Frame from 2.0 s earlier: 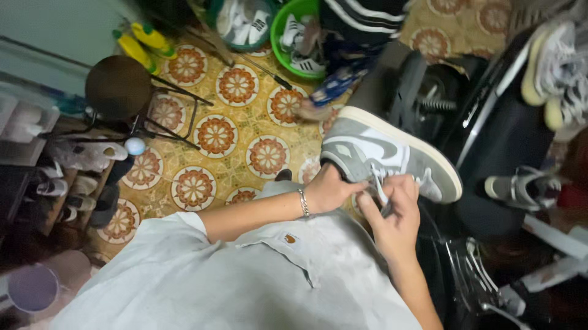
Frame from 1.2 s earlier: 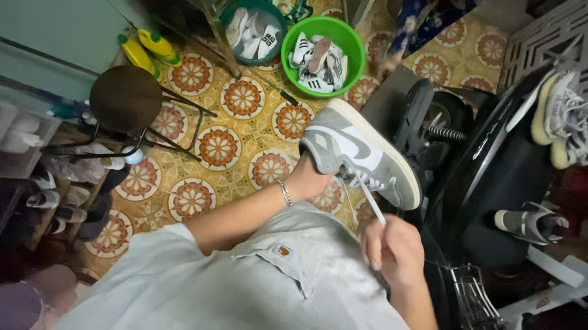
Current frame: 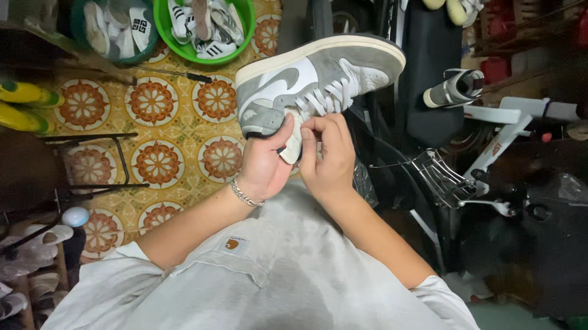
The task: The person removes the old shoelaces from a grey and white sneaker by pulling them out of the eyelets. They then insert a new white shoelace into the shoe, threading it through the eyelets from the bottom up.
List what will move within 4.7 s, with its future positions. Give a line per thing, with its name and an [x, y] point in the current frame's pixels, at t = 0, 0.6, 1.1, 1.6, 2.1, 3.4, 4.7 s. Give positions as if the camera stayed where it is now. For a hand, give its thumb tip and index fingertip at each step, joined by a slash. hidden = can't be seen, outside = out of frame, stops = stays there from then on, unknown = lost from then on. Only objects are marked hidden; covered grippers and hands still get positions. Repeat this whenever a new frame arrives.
grey and white high-top sneaker: [311, 82] [345, 87] [351, 85] [364, 75] [363, 69] [337, 72] [354, 78]
white shoelace: [320, 103] [368, 110] [371, 116] [385, 109] [376, 102] [371, 99] [369, 119]
left hand: [290, 113]/[297, 104] [333, 117]/[334, 106] [317, 102]/[323, 89] [342, 110]/[344, 107] [328, 97]/[332, 79] [311, 122]/[316, 97] [308, 110]/[318, 92]
right hand: [310, 126]/[309, 126] [355, 134]/[356, 145] [366, 138]/[381, 147] [407, 110]/[406, 131] [405, 99]/[406, 132] [371, 121]/[369, 120] [387, 116]/[395, 140]

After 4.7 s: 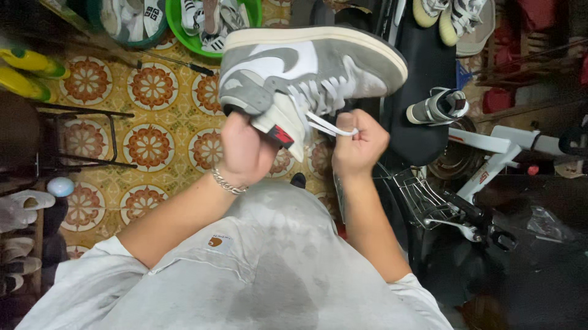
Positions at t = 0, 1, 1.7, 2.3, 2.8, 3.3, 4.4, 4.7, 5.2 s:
grey and white high-top sneaker: [305, 73] [241, 45] [270, 100] [266, 92] [258, 92] [247, 96] [259, 172] [278, 181] [333, 125]
white shoelace: [317, 116] [276, 100] [291, 130] [294, 112] [267, 118] [247, 124] [298, 159] [312, 150] [328, 147]
left hand: [256, 99]/[269, 82] [260, 113]/[253, 93] [283, 148]/[287, 146] [277, 150]/[278, 153] [262, 142]/[259, 144] [239, 137]/[248, 121] [226, 165]/[224, 154] [253, 168]/[258, 170] [301, 149]/[300, 145]
right hand: [334, 114]/[342, 140] [322, 160]/[328, 146] [294, 122]/[298, 128] [284, 120]/[287, 127] [257, 125]/[269, 129] [246, 132]/[236, 143] [309, 141]/[331, 144] [374, 161]/[379, 190] [401, 207]/[378, 214]

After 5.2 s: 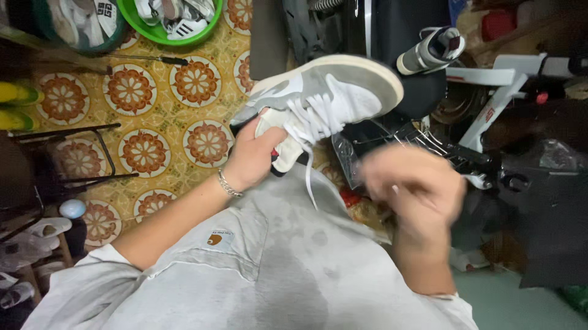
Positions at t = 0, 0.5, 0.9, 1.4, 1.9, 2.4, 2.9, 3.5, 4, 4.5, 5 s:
grey and white high-top sneaker: [314, 99] [300, 91] [308, 101] [299, 131] [307, 170] [295, 89] [303, 94] [286, 83] [253, 88] [206, 77] [253, 83]
white shoelace: [314, 124] [320, 103] [319, 130] [308, 147] [312, 125] [316, 107] [316, 121] [330, 113] [320, 114] [301, 103] [279, 90]
left hand: [285, 132]/[284, 128] [305, 125]/[309, 117] [284, 137]/[285, 137] [286, 148]/[293, 134] [267, 180]/[284, 174] [291, 135]/[299, 136] [296, 146]/[293, 159] [277, 144]/[272, 160] [264, 148]/[258, 128] [239, 140]/[242, 146] [266, 155]/[271, 161]
right hand: [395, 187]/[373, 196] [322, 113]/[323, 121] [334, 167]/[345, 178] [354, 185]/[366, 148] unknown

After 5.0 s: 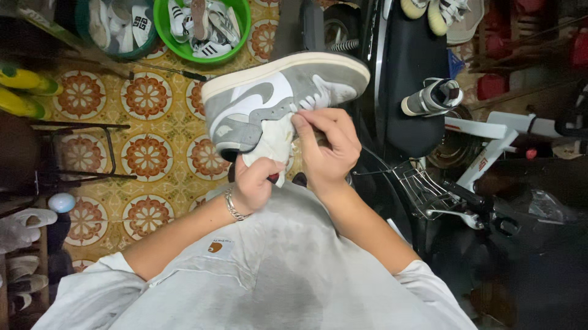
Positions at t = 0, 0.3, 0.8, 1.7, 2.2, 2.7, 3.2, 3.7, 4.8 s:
grey and white high-top sneaker: [277, 99] [266, 101] [261, 97] [253, 141] [245, 141] [231, 164] [230, 170] [215, 35] [289, 51]
white shoelace: [305, 105] [296, 106] [265, 128] [305, 162] [285, 183] [251, 168] [255, 186] [252, 131] [322, 70]
left hand: [278, 165]/[282, 171] [278, 171]/[282, 178] [253, 102]/[264, 103] [252, 128]/[241, 141] [245, 132]/[253, 142] [241, 144]/[225, 153] [231, 167]/[231, 167] [215, 68]/[211, 72] [277, 121]/[299, 112]
right hand: [295, 116]/[302, 113] [287, 115]/[297, 113] [274, 166]/[286, 168] [386, 100]/[415, 87] [440, 118]/[445, 111] [246, 134]/[274, 109] [289, 143]/[293, 149] [282, 178]/[292, 182] [329, 84]/[326, 87]

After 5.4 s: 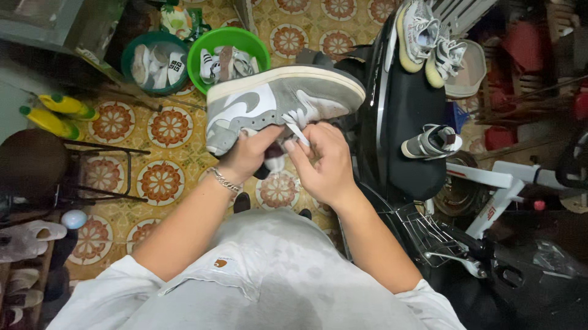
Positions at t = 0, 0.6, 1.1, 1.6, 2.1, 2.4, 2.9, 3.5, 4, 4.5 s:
grey and white high-top sneaker: [276, 103] [260, 115] [252, 123] [208, 94] [186, 93] [165, 77] [163, 80] [196, 85] [202, 93] [206, 101]
white shoelace: [296, 126] [298, 132] [297, 135] [262, 122] [262, 109] [261, 105] [254, 109] [206, 94] [225, 94] [203, 124]
left hand: [290, 124]/[289, 120] [265, 129]/[261, 125] [262, 127]/[263, 129] [224, 118]/[227, 127] [201, 116]/[207, 131] [180, 106]/[182, 109] [139, 89]/[135, 90] [196, 99]/[194, 89] [206, 99]/[221, 94] [212, 92]/[228, 103]
right hand: [289, 143]/[307, 157] [308, 129]/[319, 150] [321, 121]/[321, 142] [290, 119]/[315, 137] [317, 125]/[345, 130] [345, 108]/[339, 128] [343, 107]/[335, 141] [211, 125]/[211, 102] [228, 98]/[229, 99] [192, 146]/[214, 159]

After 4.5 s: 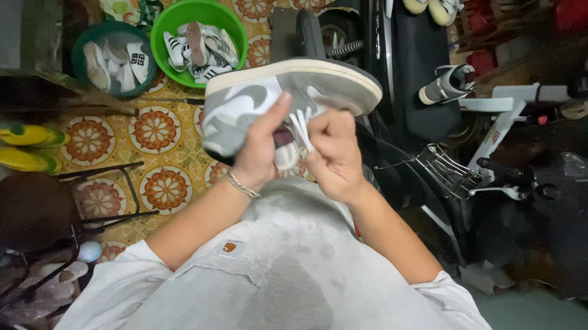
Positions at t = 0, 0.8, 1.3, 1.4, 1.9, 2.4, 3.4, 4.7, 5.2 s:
grey and white high-top sneaker: [283, 101] [280, 115] [313, 171] [321, 170] [360, 188] [363, 184] [243, 87] [202, 64] [128, 81]
white shoelace: [301, 128] [305, 163] [393, 174] [407, 180] [449, 172] [400, 194] [351, 71] [279, 120] hidden
left hand: [294, 89]/[303, 97] [315, 120]/[301, 119] [331, 170]/[323, 166] [339, 172]/[331, 168] [379, 183]/[370, 188] [381, 175]/[366, 178] [282, 95]/[267, 88] [216, 69]/[204, 54] [145, 74]/[137, 77]
right hand: [308, 156]/[313, 162] [318, 207]/[310, 211] [432, 115]/[464, 87] [470, 99]/[491, 82] [547, 71]/[549, 44] [404, 180]/[405, 179] [403, 184]/[415, 194] [308, 154]/[329, 174] unknown

